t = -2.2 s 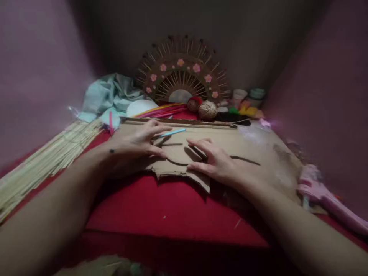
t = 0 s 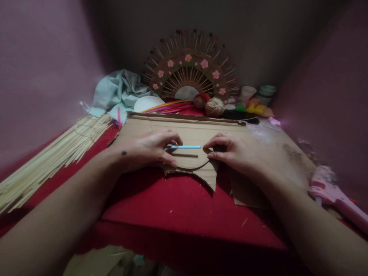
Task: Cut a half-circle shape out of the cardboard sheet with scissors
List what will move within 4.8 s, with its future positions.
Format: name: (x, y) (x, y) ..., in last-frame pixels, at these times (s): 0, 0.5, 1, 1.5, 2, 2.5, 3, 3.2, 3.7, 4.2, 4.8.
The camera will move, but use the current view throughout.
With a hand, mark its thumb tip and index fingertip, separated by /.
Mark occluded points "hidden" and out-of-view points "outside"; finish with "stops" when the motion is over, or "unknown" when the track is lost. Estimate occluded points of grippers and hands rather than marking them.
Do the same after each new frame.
light blue pen: (183, 147) (183, 147) (184, 147) (184, 147) (183, 144) (187, 146) (191, 147) (192, 147) (193, 150) (195, 149) (195, 146)
cardboard half-circle template: (190, 159) (191, 158) (190, 158) (190, 158) (189, 159) (190, 159) (194, 160) (196, 161) (197, 163) (196, 162) (196, 159)
left hand: (177, 164)/(181, 148) (179, 163)/(182, 146) (178, 163)/(182, 147) (179, 161)/(181, 147) (177, 157)/(179, 149) (185, 159)/(185, 147) (187, 161)/(189, 150) (189, 162)/(191, 151) stops
right hand: (207, 154)/(203, 150) (207, 152)/(203, 149) (204, 155)/(202, 150) (202, 160)/(201, 150) (203, 160)/(201, 149) (203, 160)/(202, 150) (218, 136)/(214, 129) (218, 136)/(214, 128) (223, 135)/(224, 128) (234, 161)/(236, 156) (226, 159)/(224, 161)

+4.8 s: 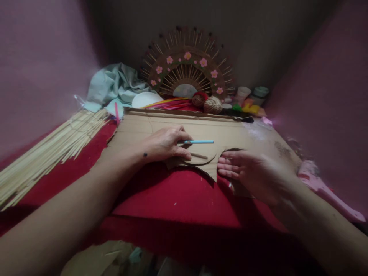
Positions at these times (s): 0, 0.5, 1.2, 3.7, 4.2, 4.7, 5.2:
left hand: (192, 157)/(192, 147) (192, 155)/(190, 148) (189, 154)/(191, 146) (191, 165)/(195, 146) (189, 164)/(194, 147) (188, 163)/(194, 145) (194, 158)/(192, 148)
right hand: (226, 154)/(225, 156) (227, 154)/(230, 152) (214, 140)/(218, 143) (208, 147)/(208, 144) unknown

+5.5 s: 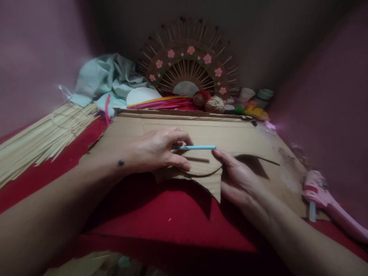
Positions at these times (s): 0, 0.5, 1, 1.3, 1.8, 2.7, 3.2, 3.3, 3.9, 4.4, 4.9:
light blue pen: (195, 147) (196, 148) (172, 103) (182, 116) (197, 142) (195, 146) (195, 148) (196, 148) (198, 148) (197, 148) (168, 108)
large cardboard sheet with curved cutouts: (194, 137) (195, 136) (191, 138) (190, 137) (194, 135) (193, 137) (193, 137) (194, 137) (193, 138) (194, 133) (191, 129)
left hand: (193, 166)/(192, 150) (196, 166)/(190, 151) (172, 120)/(170, 123) (181, 134)/(180, 133) (196, 163)/(184, 147) (192, 165)/(181, 150) (192, 165)/(182, 151) (193, 164)/(184, 151) (196, 175)/(186, 155) (195, 175)/(181, 158) (177, 117)/(172, 107)
right hand: (210, 150)/(210, 144) (223, 139)/(214, 139) (210, 156)/(209, 150) (208, 156)/(209, 151) (208, 155)/(207, 150) (208, 154)/(207, 150) (208, 152)/(205, 146) (209, 151)/(205, 146) (214, 147)/(212, 146) (211, 150)/(206, 147) (213, 151)/(208, 146)

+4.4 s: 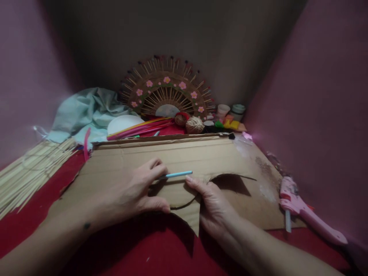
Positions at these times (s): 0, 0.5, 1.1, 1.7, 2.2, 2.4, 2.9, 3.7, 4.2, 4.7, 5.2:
light blue pen: (176, 175) (139, 148) (34, 144) (176, 165) (171, 170) (144, 164) (74, 162) (195, 165) (103, 154) (36, 167) (103, 175)
cardboard half-circle template: (179, 192) (173, 192) (173, 178) (204, 193) (204, 193) (196, 182) (187, 178) (187, 177) (187, 176) (188, 173) (187, 173)
large cardboard sheet with curved cutouts: (171, 163) (168, 158) (169, 145) (184, 131) (186, 132) (191, 135) (190, 139) (184, 132) (188, 137) (187, 139) (184, 140)
left hand: (174, 205)/(161, 187) (147, 156)/(144, 144) (95, 133)/(124, 137) (221, 166)/(220, 170) (219, 168)/(215, 174) (191, 163)/(190, 169) (140, 157)/(138, 163) (228, 163)/(226, 171) (153, 153)/(153, 158) (119, 155)/(121, 157) (144, 161)/(147, 164)
right hand: (186, 178)/(184, 173) (189, 179)/(186, 172) (190, 168)/(190, 164) (201, 174)/(195, 169) (203, 175)/(196, 167) (205, 172)/(197, 163) (203, 170)/(201, 162) (201, 172)/(197, 171) (202, 168)/(197, 153) (204, 166)/(201, 161) (202, 167)/(202, 162)

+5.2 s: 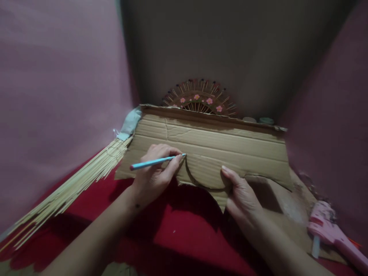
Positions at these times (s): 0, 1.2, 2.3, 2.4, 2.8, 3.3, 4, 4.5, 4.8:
light blue pen: (158, 161) (156, 193) (156, 146) (160, 149) (168, 170) (188, 187) (175, 186) (180, 196) (163, 189)
left hand: (180, 156)/(181, 159) (188, 186)/(192, 191) (181, 150)/(179, 153) (181, 152)/(181, 155) (189, 167)/(188, 172) (208, 185)/(207, 192) (199, 186)/(202, 189) (204, 193)/(210, 195) (191, 185)/(197, 185)

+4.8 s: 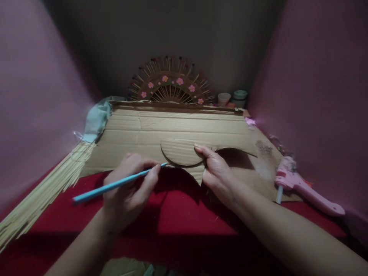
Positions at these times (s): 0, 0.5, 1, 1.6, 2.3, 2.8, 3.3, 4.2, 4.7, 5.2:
light blue pen: (120, 182) (176, 188) (145, 194) (168, 192) (200, 116) (217, 111) (222, 113) (220, 111) (181, 94) (167, 135)
cardboard half-circle template: (183, 152) (182, 150) (183, 153) (182, 152) (182, 166) (183, 166) (184, 167) (184, 169) (184, 160) hidden
large cardboard sheet with curved cutouts: (175, 132) (174, 133) (175, 134) (176, 135) (178, 133) (180, 133) (180, 132) (179, 132) (180, 140) hidden
left hand: (157, 171)/(162, 170) (195, 172)/(198, 177) (174, 179)/(179, 180) (190, 175)/(193, 180) (213, 136)/(208, 141) (214, 134)/(212, 139) (214, 136)/(213, 139) (216, 136)/(214, 140) (208, 121)/(203, 128) (183, 141)/(176, 143)
right hand: (194, 147)/(196, 144) (192, 148)/(198, 148) (192, 148)/(196, 146) (191, 148)/(197, 149) (191, 151)/(190, 146) (191, 148)/(198, 157) (191, 152)/(196, 156) (192, 150)/(194, 152) (189, 152)/(193, 151) unknown

